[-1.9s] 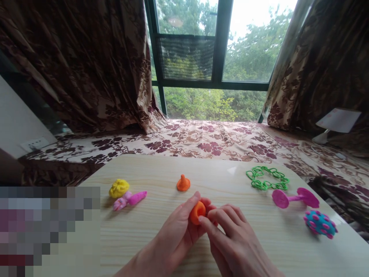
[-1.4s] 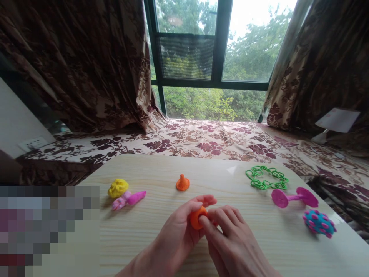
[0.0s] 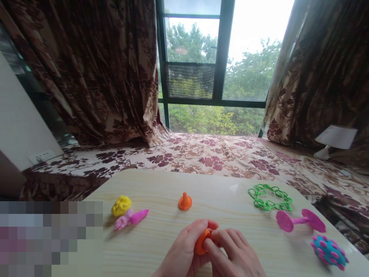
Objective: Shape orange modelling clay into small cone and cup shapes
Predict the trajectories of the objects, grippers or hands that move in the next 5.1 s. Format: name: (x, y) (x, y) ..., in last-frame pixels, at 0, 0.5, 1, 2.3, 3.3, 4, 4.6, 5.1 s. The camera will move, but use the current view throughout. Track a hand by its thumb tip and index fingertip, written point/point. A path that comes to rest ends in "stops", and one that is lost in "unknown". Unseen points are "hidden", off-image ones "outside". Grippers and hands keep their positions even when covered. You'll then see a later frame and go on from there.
orange clay cup: (202, 242) (199, 241) (199, 236) (203, 239) (201, 244) (204, 244) (203, 241) (226, 229)
left hand: (208, 221)/(215, 225) (206, 222)/(212, 221) (204, 223)/(212, 217) (204, 222)/(213, 216) (208, 228)/(220, 230) (206, 222)/(221, 229) (203, 218)/(219, 222) (203, 219)/(221, 224)
right hand: (217, 249)/(205, 245) (216, 253)/(200, 241) (218, 256)/(202, 240) (215, 261)/(203, 246) (216, 259)/(203, 246) (218, 261)/(206, 249) (215, 263)/(202, 249) (240, 235)/(226, 238)

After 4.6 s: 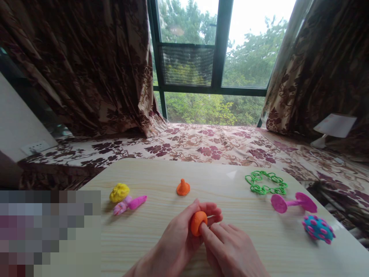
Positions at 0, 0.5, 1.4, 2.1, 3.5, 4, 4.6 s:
orange clay cup: (199, 223) (222, 211) (198, 222) (199, 226) (203, 219) (199, 225) (200, 226)
left hand: (199, 202)/(215, 206) (199, 203)/(217, 207) (203, 207)/(214, 212) (202, 205)/(209, 215) (205, 205)/(211, 201) (203, 205)/(214, 210) (203, 205)/(216, 211)
right hand: (210, 242)/(199, 230) (235, 217)/(222, 220) (211, 243)/(198, 228) (209, 237)/(199, 230) unknown

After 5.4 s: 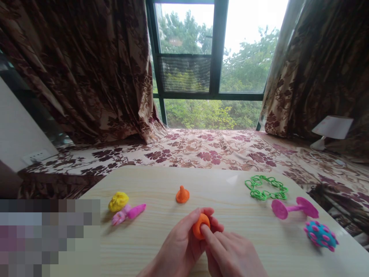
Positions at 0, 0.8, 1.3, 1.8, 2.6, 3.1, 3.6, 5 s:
orange clay cup: (201, 226) (205, 221) (200, 228) (201, 231) (197, 224) (197, 228) (198, 233) (206, 214)
left hand: (200, 214)/(213, 213) (201, 214)/(210, 206) (200, 215)/(212, 217) (202, 217)/(212, 217) (196, 210)/(207, 210) (199, 216)/(208, 211) (203, 218)/(213, 220) (207, 222)/(209, 202)
right hand: (214, 245)/(201, 229) (212, 246)/(204, 223) (213, 246)/(201, 231) (213, 249)/(202, 233) (216, 230)/(209, 233) (213, 245)/(203, 243) (211, 249)/(199, 237) (211, 239)/(201, 226)

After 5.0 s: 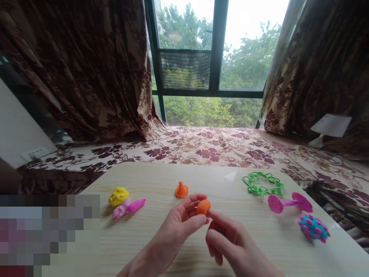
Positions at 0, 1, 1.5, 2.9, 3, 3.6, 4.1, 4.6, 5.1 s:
orange clay cup: (204, 208) (183, 179) (181, 181) (201, 206) (203, 210) (197, 215) (197, 220) (200, 214) (199, 218)
left hand: (205, 215)/(207, 197) (186, 185)/(187, 172) (184, 186)/(184, 173) (198, 200)/(208, 195) (198, 201)/(209, 198) (196, 200)/(209, 204) (198, 201)/(204, 209) (200, 203)/(207, 198) (202, 204)/(211, 205)
right hand: (208, 231)/(199, 219) (220, 253)/(202, 244) (221, 254)/(201, 248) (212, 228)/(200, 215) (212, 231)/(202, 222) (203, 240)/(197, 234) (203, 254)/(192, 234) (205, 241)/(195, 229) (207, 247)/(196, 227)

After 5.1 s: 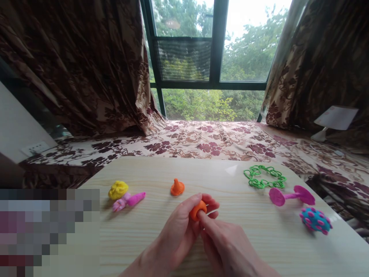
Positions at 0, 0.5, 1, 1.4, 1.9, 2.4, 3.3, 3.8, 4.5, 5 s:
orange clay cup: (199, 211) (200, 207) (201, 209) (201, 214) (202, 210) (200, 218) (201, 215) (208, 204) (201, 210) (199, 213)
left hand: (202, 198)/(211, 198) (199, 195)/(208, 191) (201, 199)/(210, 197) (202, 201)/(211, 199) (202, 200)/(212, 197) (204, 204)/(212, 204) (203, 203)/(213, 202) (203, 199)/(211, 193) (203, 202)/(212, 201) (201, 200)/(207, 199)
right hand: (206, 239)/(196, 220) (204, 240)/(195, 218) (210, 237)/(198, 215) (209, 243)/(197, 219) (210, 234)/(200, 224) (208, 247)/(198, 229) (209, 240)/(198, 224) (212, 228)/(204, 221) (212, 232)/(202, 227) (204, 245)/(195, 218)

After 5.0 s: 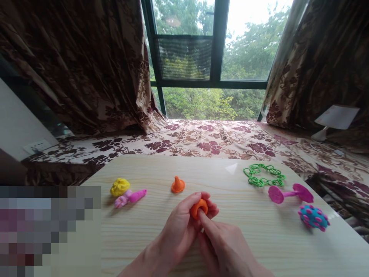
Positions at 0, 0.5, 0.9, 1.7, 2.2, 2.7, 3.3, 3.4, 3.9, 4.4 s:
orange clay cup: (199, 209) (202, 202) (201, 208) (205, 202) (200, 209) (203, 203) (200, 209) (200, 210) (205, 203) (197, 209)
left hand: (201, 196)/(207, 196) (200, 193)/(209, 186) (202, 196)/(213, 194) (203, 195)/(210, 187) (202, 196)/(210, 194) (201, 193)/(210, 189) (202, 196)/(210, 196) (203, 198)/(210, 197) (203, 194)/(209, 185) (200, 192)/(208, 196)
right hand: (204, 239)/(194, 214) (205, 225)/(194, 210) (209, 234)/(198, 214) (208, 225)/(199, 215) (210, 235)/(198, 215) (209, 225)/(203, 230) (210, 237)/(198, 214) (211, 239)/(198, 214) (210, 224)/(199, 221) (209, 242)/(194, 221)

